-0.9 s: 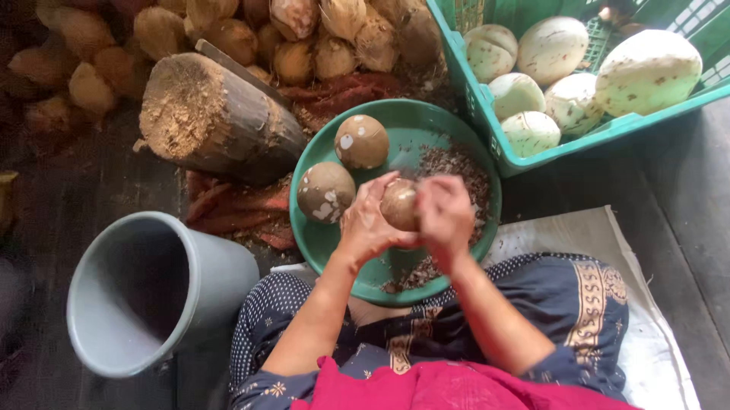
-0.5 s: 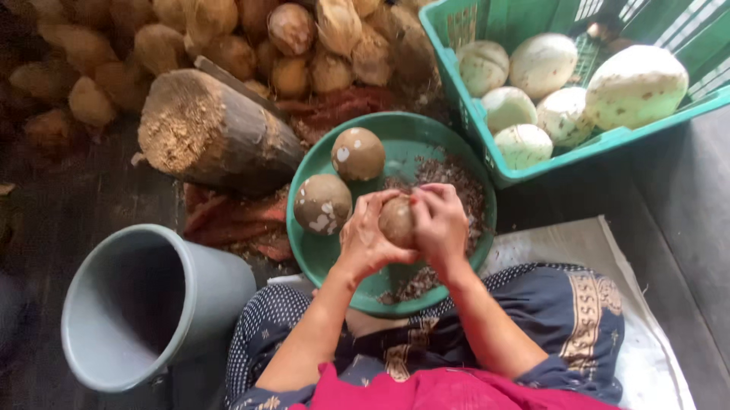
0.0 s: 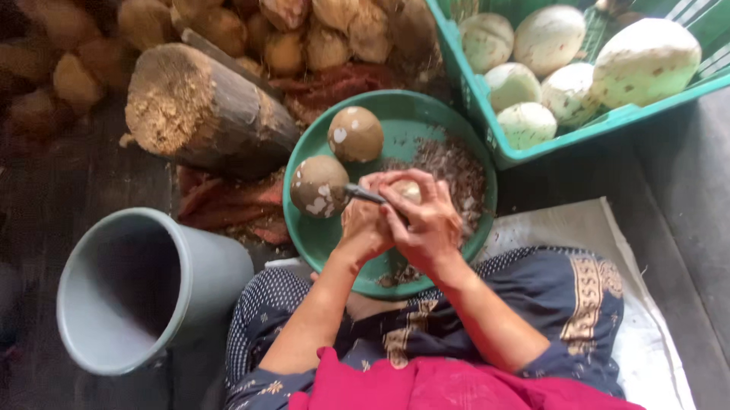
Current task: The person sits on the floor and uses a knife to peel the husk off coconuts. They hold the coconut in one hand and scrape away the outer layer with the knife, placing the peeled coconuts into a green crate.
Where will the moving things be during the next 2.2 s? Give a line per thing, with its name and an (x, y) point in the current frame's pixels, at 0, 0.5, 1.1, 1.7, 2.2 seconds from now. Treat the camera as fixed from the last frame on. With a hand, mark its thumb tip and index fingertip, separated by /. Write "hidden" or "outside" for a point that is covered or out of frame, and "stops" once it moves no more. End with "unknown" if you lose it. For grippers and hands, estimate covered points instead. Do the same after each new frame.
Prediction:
small dark-bladed knife: (367, 195) (409, 171) (379, 210) (410, 156) (426, 170)
left hand: (415, 226)/(400, 178) (420, 245)/(400, 178) (408, 224)/(399, 182) (416, 253)/(409, 189) (418, 244)/(401, 177)
right hand: (385, 207)/(382, 188) (426, 172)/(419, 174) (397, 218)/(392, 204) (412, 170)/(405, 171) (413, 178)/(422, 168)

